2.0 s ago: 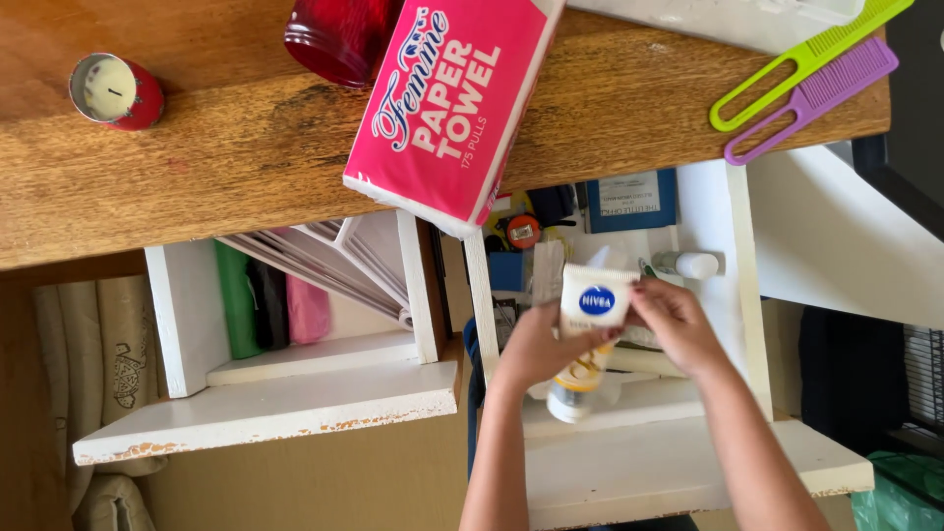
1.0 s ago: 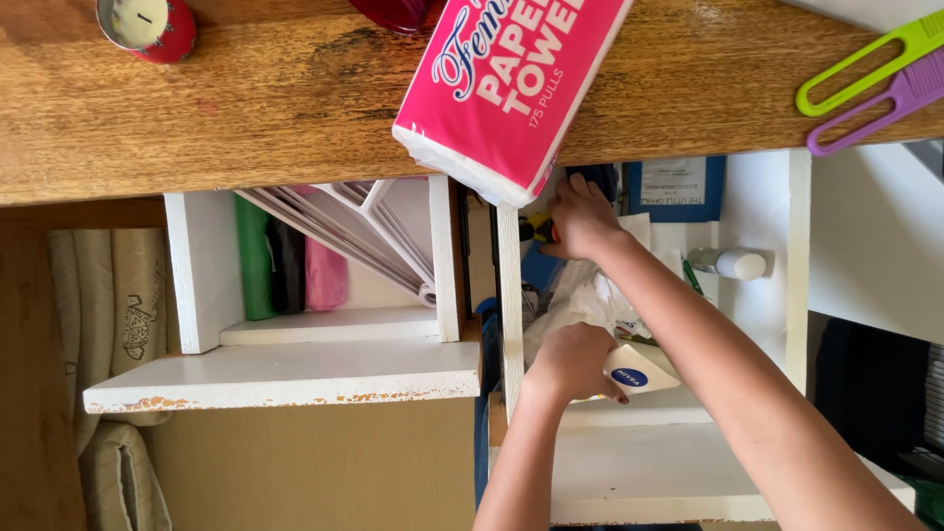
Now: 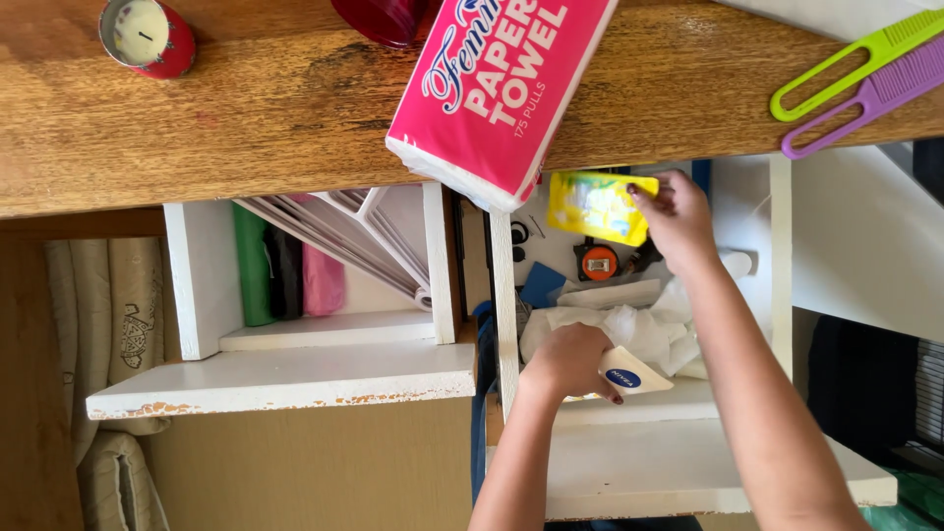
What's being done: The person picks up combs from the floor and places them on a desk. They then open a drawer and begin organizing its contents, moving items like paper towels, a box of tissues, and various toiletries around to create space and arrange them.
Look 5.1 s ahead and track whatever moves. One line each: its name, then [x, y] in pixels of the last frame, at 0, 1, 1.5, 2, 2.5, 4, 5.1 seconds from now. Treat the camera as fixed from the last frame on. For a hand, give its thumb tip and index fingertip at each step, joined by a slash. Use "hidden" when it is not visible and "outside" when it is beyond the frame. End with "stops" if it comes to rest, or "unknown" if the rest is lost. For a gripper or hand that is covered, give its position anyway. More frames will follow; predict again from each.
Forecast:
Nivea lotion tube: [611, 375] [583, 358] [581, 362] [581, 366] [586, 367] [597, 389] hidden
yellow sachet: [600, 207] hidden hidden hidden [554, 174] stops
orange tape measure: [597, 263] [597, 263] [597, 263] [597, 263] [597, 263] [539, 216] [536, 211]
small black cord loop: [519, 240] [519, 240] [519, 240] [519, 240] [523, 247] [525, 273] [525, 273]
left hand: [615, 407]/[607, 369] [602, 379]/[579, 329] [598, 376]/[574, 331] [601, 380]/[576, 335] [608, 385]/[587, 349] [621, 413]/[586, 367] [599, 323]/[579, 282]
right hand: [622, 197]/[630, 189] [565, 194]/[558, 186] [576, 213]/[572, 177] [564, 220]/[559, 191] [527, 244]/[525, 233] [532, 225]/[539, 192] [647, 197]/[668, 180]

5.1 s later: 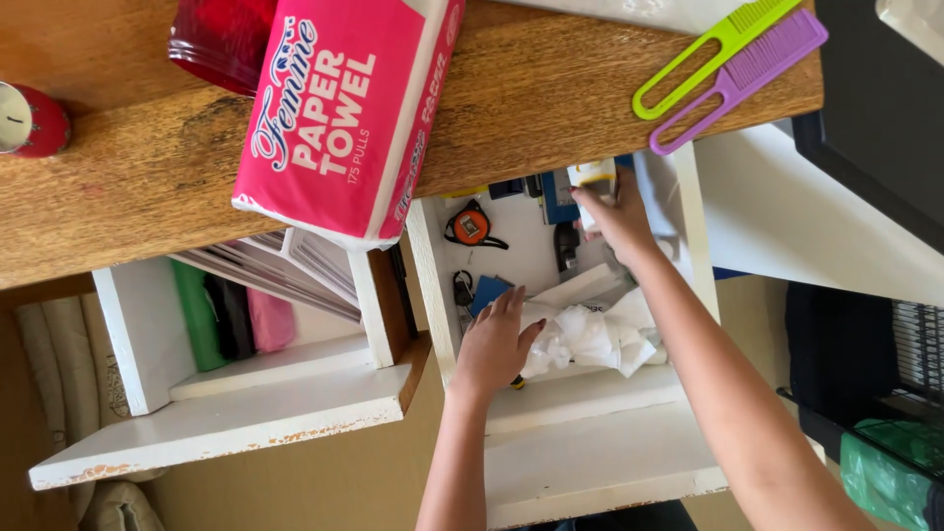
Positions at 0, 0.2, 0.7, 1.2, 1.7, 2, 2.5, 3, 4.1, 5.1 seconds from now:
green and purple combs: [729, 71] [729, 71] [729, 71] [741, 57] [676, 251] [616, 237] [607, 192] hidden [650, 164] [650, 164]
small dark bottle: [565, 243] [565, 243] [565, 243] [565, 243] [565, 243] [565, 243] [565, 243] [565, 243] [592, 238] [663, 214]
left hand: [541, 323]/[519, 284] [532, 320]/[510, 283] [533, 350]/[512, 302] [530, 350]/[510, 305] [533, 306]/[524, 278] [550, 278]/[553, 263] [604, 196]/[605, 199] [610, 139]/[604, 144] [594, 250]/[576, 223] [583, 266]/[587, 238]
right hand: [576, 192]/[599, 172] [569, 171]/[590, 151] [573, 239]/[582, 230] [666, 92]/[647, 106] [647, 319]/[621, 334] [623, 288]/[612, 309] [617, 269]/[635, 225] [627, 317]/[627, 261] [594, 333]/[591, 291] [617, 323]/[629, 261]

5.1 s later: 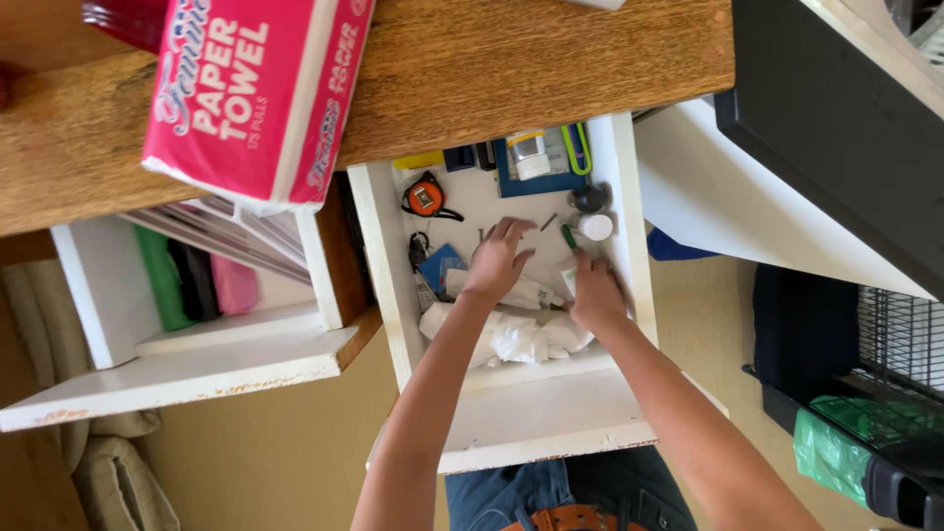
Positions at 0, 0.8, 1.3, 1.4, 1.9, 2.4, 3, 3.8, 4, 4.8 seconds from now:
crumpled white cloth: [513, 335] [513, 335] [513, 335] [513, 335] [513, 335] [515, 365] [495, 233] [450, 200] [440, 202] [440, 202]
flat white and red tube: [516, 292] [485, 257] [439, 244] [437, 248] [446, 184] [427, 170] [427, 170] hidden hidden hidden
Sensodyne toothpaste tube: hidden [508, 289] [508, 289] [508, 289] [508, 289] [508, 289] [508, 289] [508, 289] [508, 289] [538, 270]
left hand: [529, 253]/[534, 225] [501, 265]/[484, 240] [417, 216]/[442, 206] [414, 217]/[456, 199] [438, 235]/[456, 223] [516, 366]/[504, 308] [454, 245]/[407, 215] [484, 310]/[461, 273] [477, 325]/[463, 294] [478, 328]/[463, 306]
right hand: [565, 308]/[578, 248] [585, 317]/[590, 284] [523, 279]/[528, 265] [501, 266]/[485, 276] [482, 199]/[482, 186] [512, 308]/[518, 295] [513, 234]/[519, 207] [438, 116]/[435, 110] [443, 172]/[451, 143] [541, 276]/[552, 256]

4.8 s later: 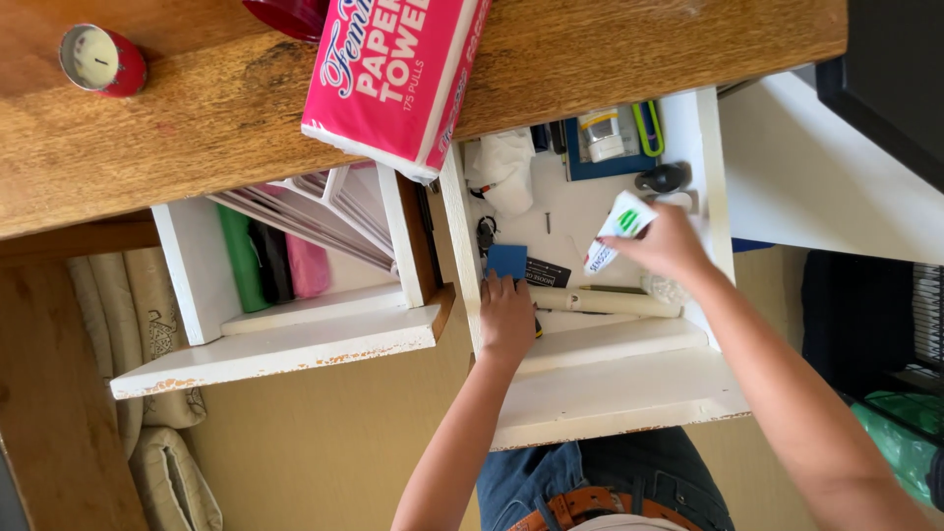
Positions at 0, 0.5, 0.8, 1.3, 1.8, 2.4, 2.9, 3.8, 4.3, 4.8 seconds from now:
Sensodyne toothpaste tube: [618, 232] [663, 115] [629, 136] stops
long cream tube: [602, 302] [602, 302] [602, 302] [587, 305] [589, 271] [644, 150] [629, 141] [636, 157] stops
blue square pad: [506, 261] [506, 261] [506, 261] [506, 261] [506, 261] [506, 261] [515, 256] [572, 315] [603, 334] [603, 334]
black printed card: [547, 273] [547, 273] [547, 273] [547, 273] [547, 273] [547, 273] [547, 273] [547, 273] [547, 282] [552, 314]
left hand: [530, 305]/[516, 284] [531, 307]/[516, 289] [523, 306]/[525, 286] [542, 307]/[549, 293] [545, 254]/[553, 220] [555, 270]/[558, 244] [527, 293]/[522, 255] [580, 313]/[552, 289] [518, 296]/[514, 266] [512, 276]/[499, 239]
right hand: [605, 247]/[615, 229] [674, 110]/[666, 103] [641, 148]/[668, 138] [609, 333]/[602, 293] [592, 288]/[590, 289] [628, 157]/[660, 120] [615, 144]/[655, 98] [601, 307]/[594, 296] [559, 278]/[550, 258] [572, 329]/[558, 319]

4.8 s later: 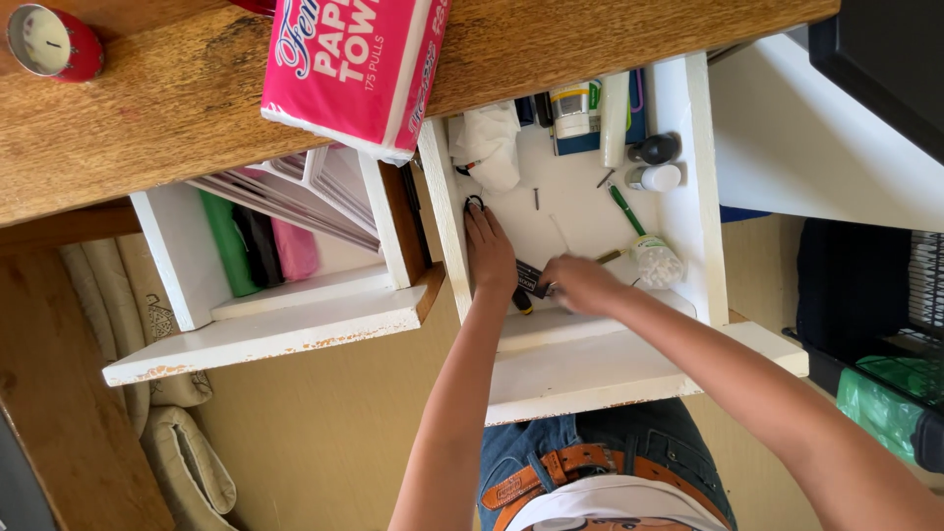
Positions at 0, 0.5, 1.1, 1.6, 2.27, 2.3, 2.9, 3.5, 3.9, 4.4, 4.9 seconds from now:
green pen: [627, 209] [577, 257] [582, 268] [585, 278] stops
small black cord loop: [474, 207] [507, 257] [504, 261] stops
pink paper towel pack: [354, 53] [354, 53] [354, 53] [354, 53] [568, 244] [579, 245] [537, 180] [533, 142] [518, 166] stops
left hand: [498, 246]/[483, 209] [527, 287]/[505, 268] [514, 252]/[494, 210] [415, 100]/[223, 22] [521, 318]/[457, 207] [534, 317]/[482, 207] [484, 215]/[490, 161] [485, 173]/[483, 116] [538, 253]/[482, 174] [547, 333]/[525, 337] [538, 339]/[513, 328]
right hand: [557, 297]/[543, 287] [593, 244]/[588, 215] [556, 236]/[532, 196] [560, 202]/[545, 178] [697, 186]/[639, 187] [690, 178]/[625, 185] [586, 187]/[593, 176] [568, 177]/[604, 152] [585, 292]/[588, 250] [578, 411]/[571, 353] [555, 305]/[555, 241]

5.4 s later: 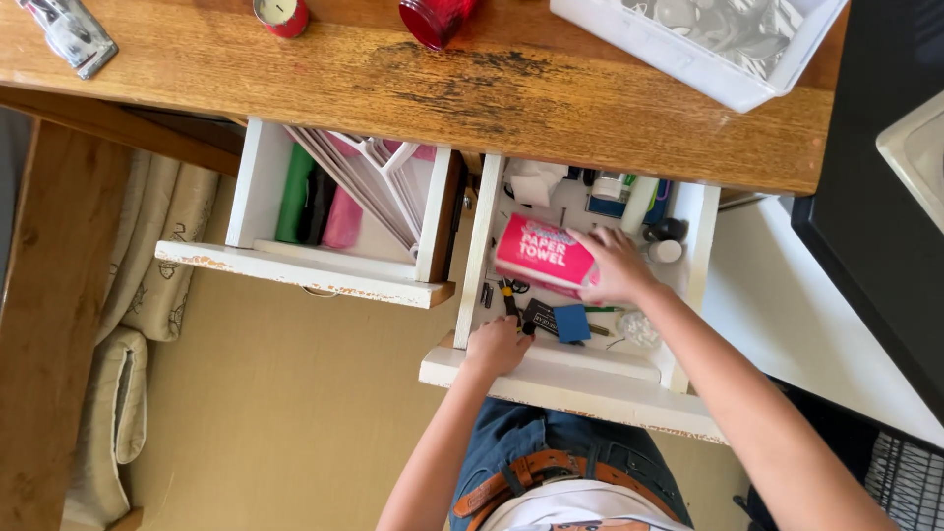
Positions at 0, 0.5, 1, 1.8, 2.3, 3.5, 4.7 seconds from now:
pink paper towel pack: [550, 255] [547, 225] [548, 227] [607, 230] stops
Colgate toothbrush pack: [68, 30] [68, 30] [68, 30] [102, 40] [139, 55] [660, 324] [714, 251]
white wooden drawer: [583, 292] [578, 294] [584, 286] [642, 298] stops
left hand: [533, 337]/[512, 328] [533, 358]/[517, 330] [524, 333]/[511, 302] [142, 48]/[50, 61] [126, 87]/[61, 75] [532, 404]/[527, 328] [610, 238]/[606, 252]
right hand: [584, 296]/[571, 228] [575, 255]/[562, 189] [553, 265]/[582, 186] [299, 215]/[308, 172] [319, 211]/[328, 184] [656, 340]/[677, 308] [720, 236]/[744, 219]

